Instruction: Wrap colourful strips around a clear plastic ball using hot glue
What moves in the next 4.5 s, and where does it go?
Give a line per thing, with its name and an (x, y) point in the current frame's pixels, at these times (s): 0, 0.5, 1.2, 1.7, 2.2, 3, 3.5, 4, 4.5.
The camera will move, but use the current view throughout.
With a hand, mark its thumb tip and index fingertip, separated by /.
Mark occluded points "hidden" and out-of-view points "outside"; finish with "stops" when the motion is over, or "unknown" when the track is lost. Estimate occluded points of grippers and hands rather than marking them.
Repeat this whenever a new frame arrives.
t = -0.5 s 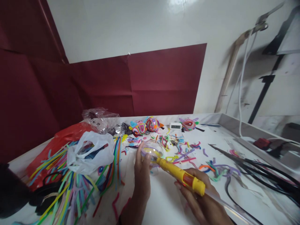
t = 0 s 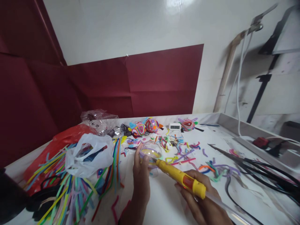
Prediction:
clear plastic ball with colourful strips: (150, 154) (151, 155) (151, 155) (151, 155) (150, 155) (148, 155) (143, 152) (153, 156) (156, 156)
yellow hot glue gun: (183, 178) (183, 179) (182, 179) (183, 179) (184, 178) (184, 170) (177, 194) (177, 200) (177, 200)
left hand: (146, 153)/(140, 144) (145, 154)/(140, 144) (145, 154)/(140, 144) (144, 154)/(140, 145) (143, 154)/(140, 145) (140, 153)/(136, 144) (139, 152)/(135, 142) (150, 157)/(141, 143) (154, 160)/(146, 145)
right hand: (182, 185)/(183, 179) (182, 185)/(183, 179) (181, 184)/(182, 178) (182, 185)/(183, 178) (181, 184)/(183, 176) (175, 181)/(183, 184) (182, 206)/(185, 199) (163, 166)/(169, 155) (162, 165)/(170, 154)

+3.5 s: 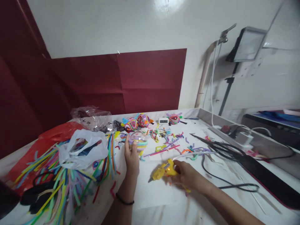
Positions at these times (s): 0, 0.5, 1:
clear plastic ball with colourful strips: (137, 142) (146, 143) (148, 143)
left hand: (134, 141)/(129, 134) (143, 144)/(135, 134) (147, 147)/(140, 135)
right hand: (170, 180)/(172, 174) (155, 149)/(159, 141) (153, 149)/(160, 141)

